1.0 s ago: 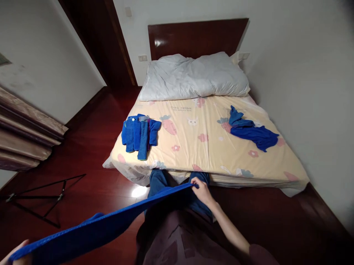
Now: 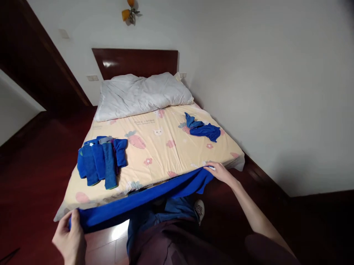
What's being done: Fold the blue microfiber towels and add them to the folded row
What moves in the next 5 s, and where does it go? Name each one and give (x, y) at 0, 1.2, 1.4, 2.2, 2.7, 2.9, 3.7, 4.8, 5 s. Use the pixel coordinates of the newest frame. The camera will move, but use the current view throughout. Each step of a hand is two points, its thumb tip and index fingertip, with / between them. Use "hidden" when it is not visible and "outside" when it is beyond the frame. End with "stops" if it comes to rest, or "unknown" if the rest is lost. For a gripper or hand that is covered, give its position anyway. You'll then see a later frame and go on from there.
blue microfiber towel: (147, 197) (157, 193) (164, 201) (165, 132) (169, 154) (170, 155) stops
left hand: (78, 203)/(76, 210) (66, 243)/(71, 235) (71, 251)/(72, 249) (110, 142)/(111, 139) (132, 177)/(132, 177) (132, 179)/(132, 179) (165, 161)/(163, 155) (145, 166)/(141, 160) (161, 156)/(160, 151)
right hand: (205, 168)/(204, 169) (227, 171)/(226, 169) (240, 176)/(238, 174) (213, 127)/(212, 126) (206, 155)/(205, 158) (209, 157)/(207, 158) (165, 160)/(163, 155) (194, 149)/(195, 144) (171, 150)/(170, 145)

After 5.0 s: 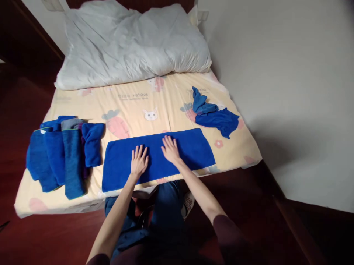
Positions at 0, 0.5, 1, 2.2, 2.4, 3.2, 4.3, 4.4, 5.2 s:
left hand: (148, 157)/(147, 148) (125, 148)/(118, 140) (121, 148)/(114, 141) (121, 224)/(121, 212) (121, 225)/(121, 213) (138, 193)/(142, 194) (160, 133)/(158, 132) (159, 132)/(158, 131) (157, 128)/(159, 127)
right hand: (162, 148)/(163, 139) (183, 138)/(186, 130) (195, 136)/(200, 130) (189, 252)/(186, 234) (185, 245)/(181, 230) (166, 199)/(166, 193) (164, 176)/(162, 177) (164, 177)/(162, 179) (171, 187)/(167, 190)

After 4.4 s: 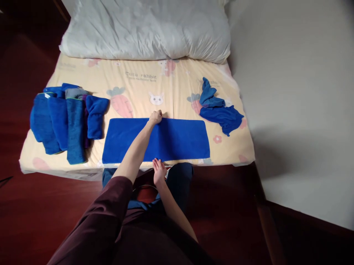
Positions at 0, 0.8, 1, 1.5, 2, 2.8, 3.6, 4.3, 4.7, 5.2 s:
blue microfiber towel: (158, 140) (161, 142) (159, 148) (151, 125) (109, 175) (134, 180) (142, 134) (145, 141) stops
left hand: (162, 116)/(161, 115) (161, 111)/(163, 111) (158, 104)/(160, 104) (6, 14)/(26, 11) unknown
right hand: (160, 159)/(158, 160) (165, 167)/(161, 169) (178, 174)/(174, 177) (289, 120)/(271, 104) unknown

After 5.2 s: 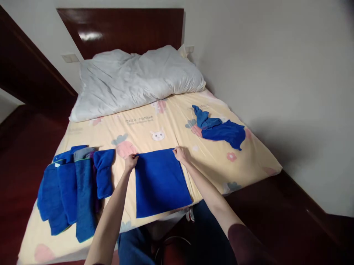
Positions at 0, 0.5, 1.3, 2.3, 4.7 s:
blue microfiber towel: (160, 181) (162, 180) (158, 170) (158, 169) (159, 186)
left hand: (138, 156)/(138, 157) (140, 157)/(141, 155) (137, 148)/(136, 147) (149, 167)/(147, 158) (139, 222)/(138, 215)
right hand: (174, 151)/(174, 152) (173, 150)/(174, 150) (170, 142)/(171, 140) (167, 161)/(169, 153) (188, 208)/(186, 199)

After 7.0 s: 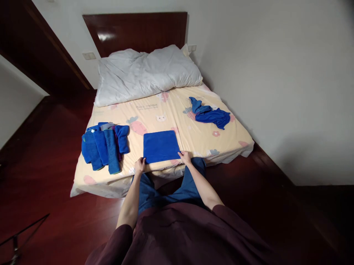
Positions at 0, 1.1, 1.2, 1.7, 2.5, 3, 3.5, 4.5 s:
left hand: (145, 158)/(145, 161) (144, 158)/(144, 155) (146, 159)/(146, 155) (146, 163)/(150, 155) (143, 169)/(147, 163) (144, 163)/(145, 163) (144, 163)/(145, 163) (147, 165)/(147, 159)
right hand: (178, 152)/(180, 156) (180, 153)/(181, 150) (180, 154)/(180, 149) (177, 159)/(171, 152) (182, 161)/(176, 157) (179, 155)/(179, 157) (179, 155)/(180, 158) (179, 157)/(176, 152)

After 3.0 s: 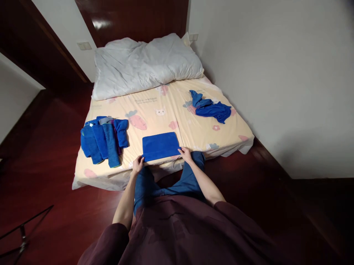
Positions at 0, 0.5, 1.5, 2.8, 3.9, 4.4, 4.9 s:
left hand: (144, 157)/(144, 157) (143, 157)/(144, 157) (147, 159)/(147, 153) (145, 166)/(151, 158) (145, 160)/(144, 159) (145, 159)/(143, 157) (146, 162)/(149, 156)
right hand: (178, 149)/(179, 151) (178, 149)/(180, 152) (178, 151)/(176, 146) (181, 157)/(174, 153) (177, 151)/(180, 154) (177, 151)/(179, 153) (179, 154)/(174, 149)

